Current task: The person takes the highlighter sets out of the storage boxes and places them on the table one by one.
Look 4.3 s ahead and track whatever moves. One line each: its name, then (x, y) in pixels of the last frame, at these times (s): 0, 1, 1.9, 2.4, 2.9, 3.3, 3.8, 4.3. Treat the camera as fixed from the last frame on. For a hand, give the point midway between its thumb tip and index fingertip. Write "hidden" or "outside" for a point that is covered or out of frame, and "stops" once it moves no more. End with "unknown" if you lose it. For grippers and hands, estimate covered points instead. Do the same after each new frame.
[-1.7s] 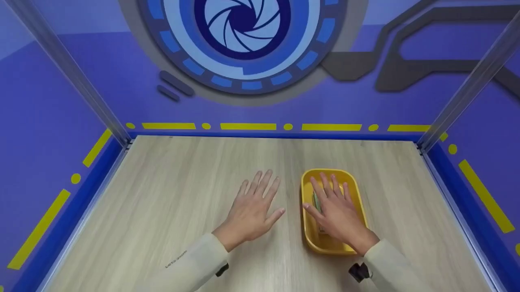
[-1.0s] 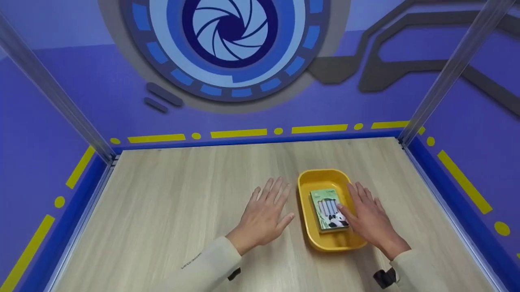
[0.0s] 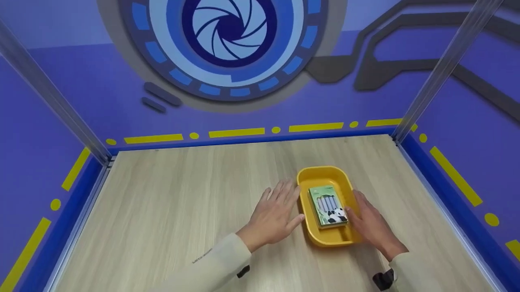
left hand: (305, 202) (312, 206) (319, 211) stops
right hand: (350, 199) (350, 203) (354, 207) (353, 207) (353, 207) (352, 206) (356, 206) (349, 210)

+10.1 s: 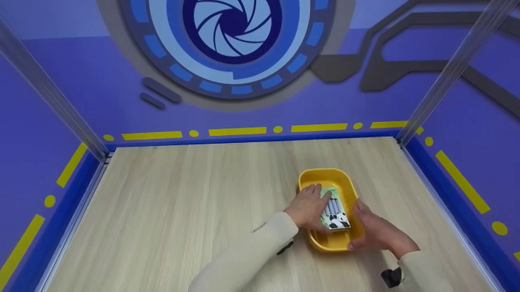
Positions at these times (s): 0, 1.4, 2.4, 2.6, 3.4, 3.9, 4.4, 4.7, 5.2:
green panda highlighter box: (331, 208) (327, 208) (322, 206) (321, 206) (315, 205) (309, 206) (306, 207) stops
left hand: (334, 215) (328, 215) (325, 214) (324, 213) (316, 212) (311, 211) stops

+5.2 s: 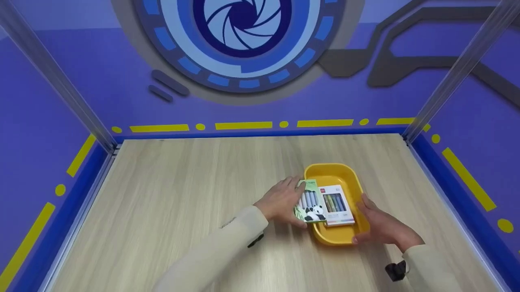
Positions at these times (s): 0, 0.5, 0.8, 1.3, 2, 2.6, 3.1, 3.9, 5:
green panda highlighter box: (309, 200) (307, 201) (305, 201) (302, 201) (299, 202) (296, 202) (295, 204) hidden (291, 215)

